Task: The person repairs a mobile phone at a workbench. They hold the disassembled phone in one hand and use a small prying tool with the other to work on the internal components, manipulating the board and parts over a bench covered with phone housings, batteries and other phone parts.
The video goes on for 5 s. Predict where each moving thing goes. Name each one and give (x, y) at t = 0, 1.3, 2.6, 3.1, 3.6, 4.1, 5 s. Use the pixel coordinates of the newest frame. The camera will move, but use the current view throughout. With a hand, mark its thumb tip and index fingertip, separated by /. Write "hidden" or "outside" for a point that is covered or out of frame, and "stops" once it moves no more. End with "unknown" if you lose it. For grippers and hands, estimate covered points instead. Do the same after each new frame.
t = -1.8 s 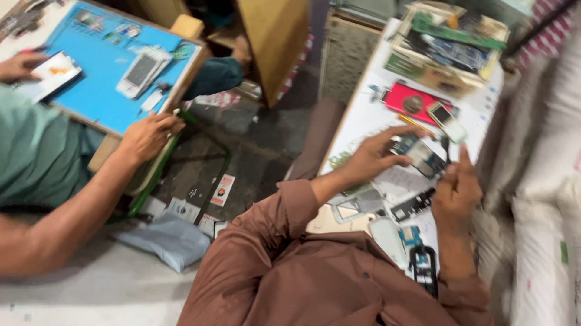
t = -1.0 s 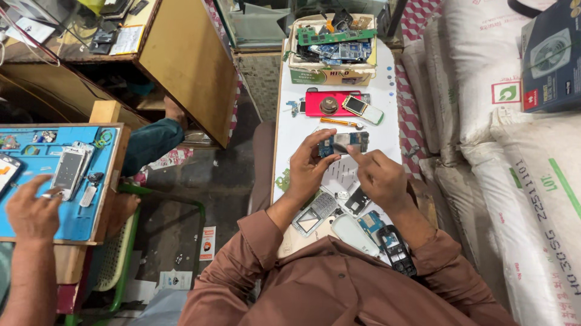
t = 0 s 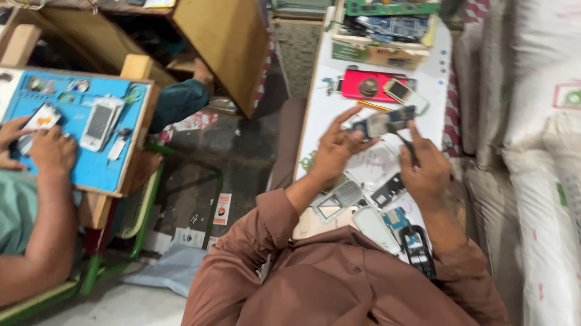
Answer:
blue phone circuit board with metal shield: (383, 123) (394, 117) (391, 126) (391, 125) (393, 136) stops
small black cleaning brush: (408, 145) (409, 122) (407, 126) (403, 128) (384, 147) (387, 149) (399, 147)
left hand: (361, 134)/(361, 110) (370, 135)/(382, 112) (367, 135)/(385, 118) (363, 135)/(379, 119) (365, 141)/(380, 126) stops
right hand: (404, 145)/(411, 124) (410, 142)/(406, 143) (400, 143)/(399, 147) (404, 141)/(403, 144) (400, 152)/(398, 151) (397, 159)/(396, 152) (406, 150)/(402, 139)

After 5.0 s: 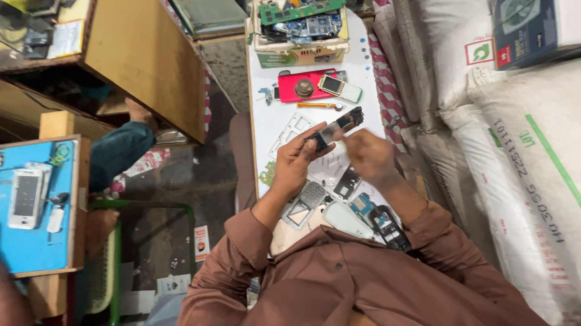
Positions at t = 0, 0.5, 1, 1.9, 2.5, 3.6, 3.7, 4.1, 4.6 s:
blue phone circuit board with metal shield: (334, 131) (313, 122) (325, 126) (332, 125) (321, 117) (324, 119) (324, 117) (332, 123) (325, 122)
small black cleaning brush: (342, 138) (353, 130) (345, 125) (327, 134) (336, 120) (326, 133) (348, 107) (337, 128) (349, 109)
left hand: (312, 141)/(322, 125) (290, 134)/(300, 124) (301, 137)/(310, 128) (314, 139)/(308, 137) (304, 131)/(297, 128) (303, 130)/(306, 113) (306, 131)/(311, 114) (315, 136)/(321, 118) (318, 136)/(322, 118)
right hand: (350, 139)/(343, 130) (362, 139)/(355, 127) (355, 137)/(348, 133) (343, 143)/(340, 140) (349, 134)/(345, 131) (345, 137)/(346, 141) (353, 130)/(352, 122) (347, 140)/(340, 129) (348, 131)/(351, 139)

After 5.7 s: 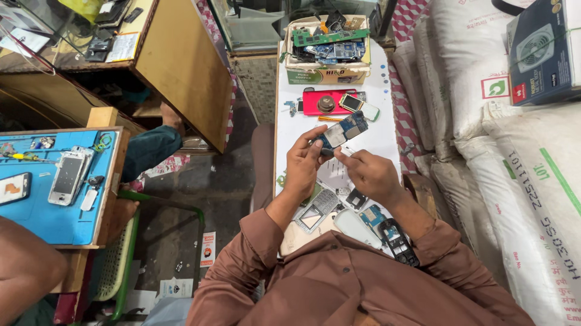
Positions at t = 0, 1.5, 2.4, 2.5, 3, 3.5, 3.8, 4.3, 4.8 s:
small black cleaning brush: (333, 152) (376, 123) (354, 143) (347, 147) (353, 135) (349, 143) (352, 142) (358, 134) (353, 139)
left hand: (319, 140)/(324, 126) (320, 142)/(327, 129) (337, 154)/(340, 140) (337, 153)/(339, 141) (332, 153)/(331, 125) (337, 153)/(338, 135) (335, 150)/(340, 139) stops
right hand: (351, 161)/(343, 152) (376, 142)/(374, 134) (362, 152)/(356, 142) (357, 155)/(351, 146) (359, 149)/(355, 139) (358, 154)/(352, 140) (358, 153)/(352, 141) (365, 149)/(359, 133) (361, 150)/(357, 136)

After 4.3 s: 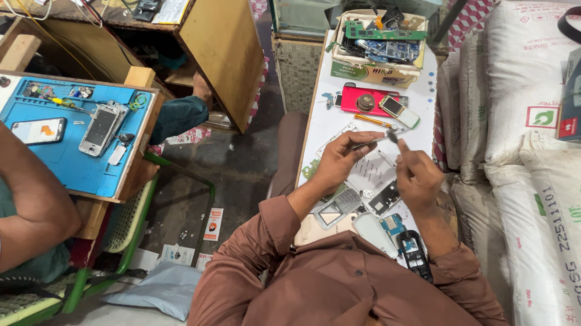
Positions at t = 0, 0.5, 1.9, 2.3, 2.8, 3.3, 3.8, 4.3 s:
small black cleaning brush: (396, 140) (389, 145) (387, 149) (378, 150) (396, 141) (404, 138) (387, 145) (400, 140)
right hand: (399, 157)/(398, 140) (395, 157)/(394, 143) (393, 162)/(391, 146) (391, 161)/(391, 167) (397, 158)/(395, 141) (402, 156)/(403, 139) (396, 157)/(394, 145) (400, 157)/(399, 140)

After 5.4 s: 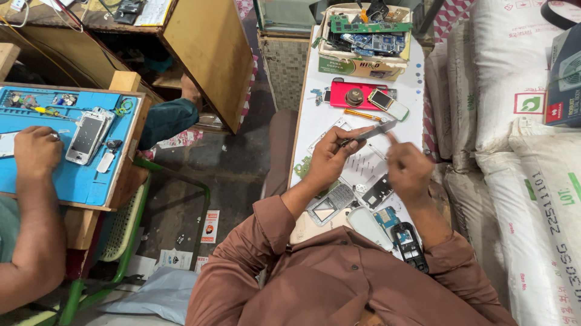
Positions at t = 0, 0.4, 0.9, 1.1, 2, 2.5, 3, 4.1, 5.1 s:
small black cleaning brush: (387, 134) (400, 128) (373, 142) (398, 127) (393, 128) (401, 136) (387, 145) (392, 129) (390, 142)
left hand: (355, 143)/(357, 139) (356, 143)/(356, 139) (358, 143)/(359, 138) (358, 142)/(358, 136) (357, 143)/(357, 140) (353, 151)/(356, 146) (355, 157)/(364, 152) (352, 143)/(360, 135) (356, 152)/(363, 138)
right hand: (392, 150)/(390, 134) (396, 145)/(396, 137) (384, 153)/(381, 144) (394, 145)/(392, 135) (394, 148)/(395, 139) (403, 149)/(407, 130) (386, 153)/(389, 135) (388, 150)/(395, 129) (397, 155)/(387, 141)

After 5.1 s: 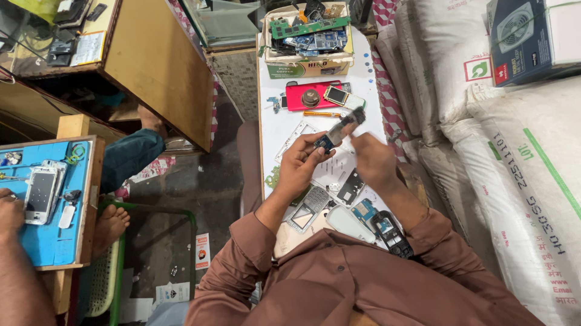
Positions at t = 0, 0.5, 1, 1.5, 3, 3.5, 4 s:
blue phone circuit board with metal shield: (339, 131) (333, 128) (345, 135) (336, 127) (332, 142) (307, 153) (317, 158)
small black cleaning brush: (350, 134) (368, 117) (327, 142) (360, 113) (322, 155) hidden hidden
left hand: (321, 150)/(325, 135) (315, 141)/(316, 132) (325, 145)/(329, 130) (317, 141)/(322, 130) (307, 148)/(312, 141) (302, 147)/(303, 148) (308, 153)/(305, 152)
right hand: (360, 145)/(347, 134) (367, 134)/(366, 113) (345, 147)/(333, 140) (359, 136)/(355, 126) (347, 164)/(330, 154) (375, 147)/(382, 158) (368, 150)/(379, 161)

